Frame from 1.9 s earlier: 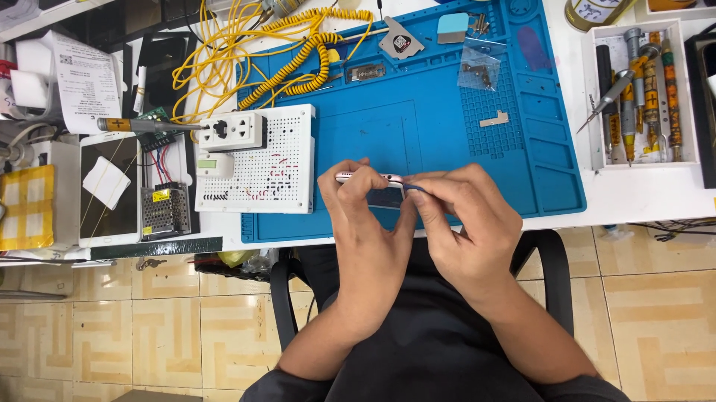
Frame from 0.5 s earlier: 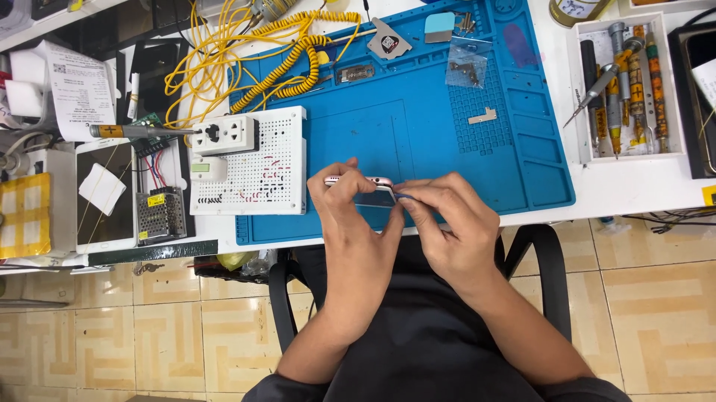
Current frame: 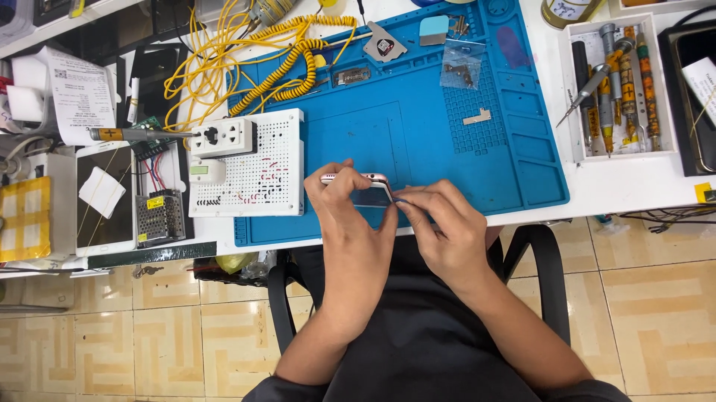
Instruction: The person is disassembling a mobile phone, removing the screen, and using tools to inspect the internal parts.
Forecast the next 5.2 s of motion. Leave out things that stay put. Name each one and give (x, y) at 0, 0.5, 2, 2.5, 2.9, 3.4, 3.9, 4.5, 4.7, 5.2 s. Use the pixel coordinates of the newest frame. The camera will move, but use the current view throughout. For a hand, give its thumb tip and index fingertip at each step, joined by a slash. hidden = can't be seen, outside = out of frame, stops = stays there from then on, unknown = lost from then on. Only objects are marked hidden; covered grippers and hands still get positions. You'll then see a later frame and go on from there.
white and rose-gold iPhone: (362, 188) (360, 190) (371, 209) (395, 229) (400, 229) (404, 228) (414, 222) (418, 209) (416, 208) (426, 213)
small purple pry pick: (397, 200) hidden (405, 180) stops
left hand: (383, 202)/(366, 187) (399, 202)/(364, 191) (402, 217)/(350, 211) (417, 231)/(374, 231) (419, 230)/(381, 228) (422, 227)/(381, 225) (423, 222)/(386, 219) (402, 210)/(372, 199) (403, 208)/(368, 183) (429, 214)/(395, 208)
right hand: (401, 202)/(399, 195) (405, 205)/(403, 204) (397, 215)/(382, 207) (416, 238)/(407, 230) (425, 238)/(416, 231) (430, 238)/(421, 224) (441, 231)/(435, 217) (472, 219)/(469, 205) (470, 219)/(466, 205) (465, 218)/(453, 213)

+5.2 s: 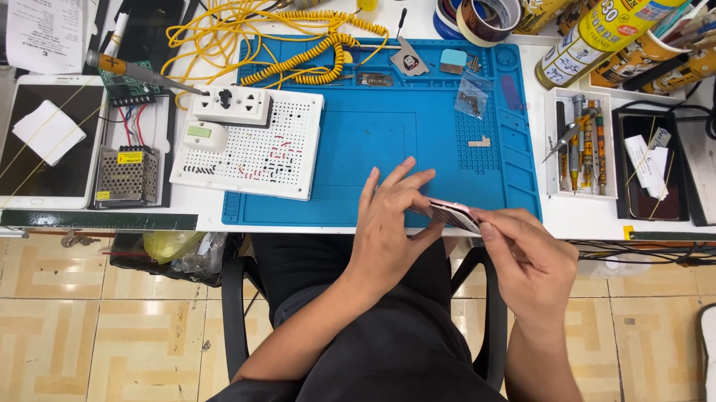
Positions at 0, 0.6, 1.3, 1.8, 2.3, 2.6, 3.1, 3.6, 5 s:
white and rose-gold iPhone: (451, 214) (441, 207) (441, 207) (438, 208) (439, 207) (440, 209) (435, 200) (381, 199) (363, 188)
left hand: (445, 217)/(426, 205) (427, 212)/(405, 193) (421, 211)/(404, 190) (458, 224)/(437, 190) (454, 218)/(434, 182) (456, 226)/(439, 187) (419, 225)/(398, 142) (358, 221)/(340, 131) (335, 182)/(347, 134)
right hand: (488, 223)/(480, 217) (493, 219)/(485, 211) (494, 217)/(487, 208) (474, 218)/(468, 210) (472, 211)/(471, 192) (458, 247)/(438, 195) (475, 239)/(470, 180) (384, 254)/(419, 209) (348, 234)/(393, 192)

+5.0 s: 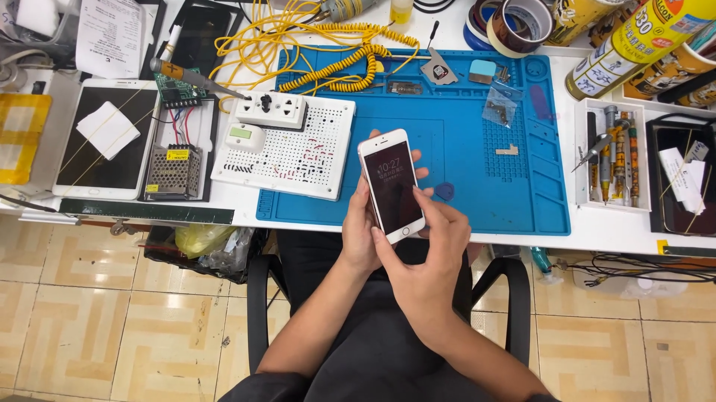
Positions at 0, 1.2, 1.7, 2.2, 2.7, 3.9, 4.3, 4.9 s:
white and rose-gold iPhone: (393, 186) (391, 184) (388, 186) (387, 187) (386, 186) (396, 184) (403, 188) (423, 187)
left hand: (366, 179)/(378, 136) (360, 179)/(366, 138) (359, 185)/(362, 141) (363, 190)/(361, 143) (362, 190)/(360, 143) (379, 183)/(363, 140) (392, 188)/(375, 141) (396, 214)/(402, 133)
right hand: (376, 231)/(422, 190) (387, 229)/(421, 194) (395, 227)/(404, 192) (396, 229)/(403, 196) (392, 232)/(402, 196) (424, 222)/(420, 188) (414, 238)/(423, 187) (450, 220)/(443, 145)

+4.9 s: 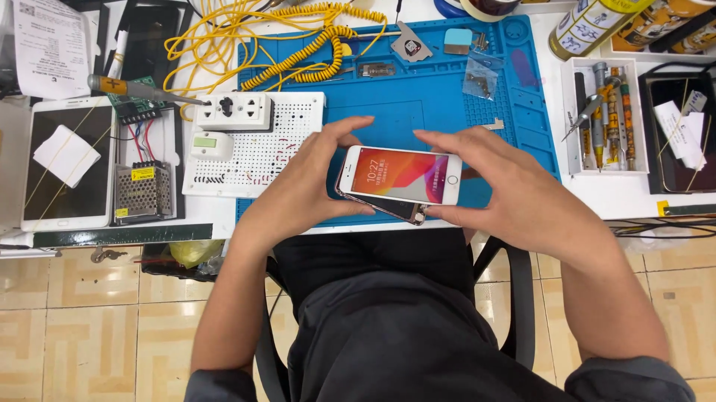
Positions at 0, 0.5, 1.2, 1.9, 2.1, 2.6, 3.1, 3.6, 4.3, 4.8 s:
white and rose-gold iPhone: (399, 180) (375, 171) (372, 172) (378, 179) stops
left hand: (375, 211)/(370, 124) (363, 213)/(377, 134) (364, 206)/(381, 130) (363, 207)/(384, 135) (365, 207)/(385, 139) (364, 206)/(381, 143) (365, 207)/(381, 147) (364, 206)/(375, 150) stops
right hand: (432, 212)/(416, 131) (377, 200)/(360, 99) (383, 209)/(374, 107) (395, 219)/(406, 124) (398, 219)/(413, 124) (400, 219)/(413, 126) (398, 218)/(411, 127) stops

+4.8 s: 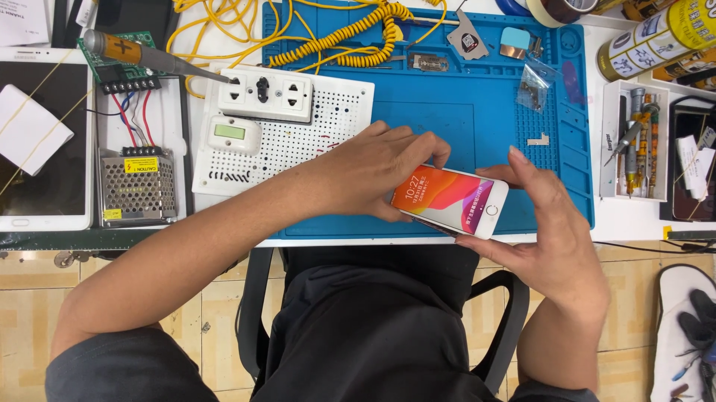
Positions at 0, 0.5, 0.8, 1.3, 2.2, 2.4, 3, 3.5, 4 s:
left hand: (420, 225)/(440, 168) (418, 224)/(439, 173) (418, 226)/(435, 178) (416, 226)/(433, 178) (417, 225)/(429, 179) (417, 227)/(429, 179) (417, 226)/(430, 178) (418, 228)/(430, 179) (413, 232)/(440, 172)

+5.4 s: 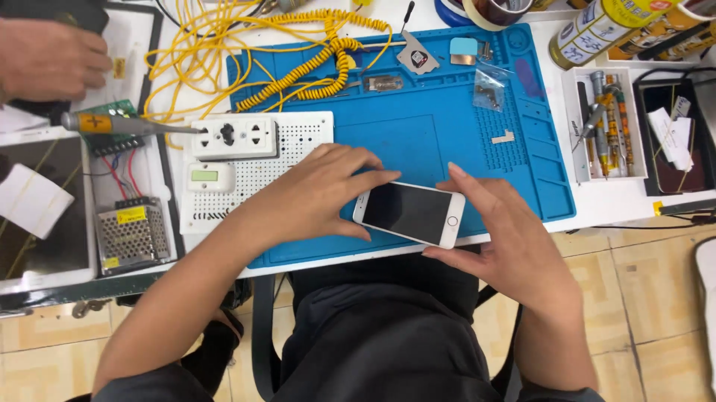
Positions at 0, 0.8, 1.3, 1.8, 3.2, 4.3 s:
white and rose-gold iPhone: (408, 212) (408, 207) (437, 176) (386, 58) (386, 65) (386, 65)
small purple pry pick: hidden hidden hidden (452, 194) (440, 175) (352, 138)
black smartphone: hidden (31, 34) (31, 34) (31, 34) (101, 52) (29, 146)
left hand: (367, 242)/(399, 175) outside (126, 34)/(137, 21) (174, 152)/(156, 87) (118, 57)/(60, 31) outside
right hand: (430, 257)/(451, 169) (459, 235)/(413, 175) (450, 210)/(449, 138) (384, 93)/(409, 29) (443, 177)/(436, 174) (345, 248)/(343, 163)

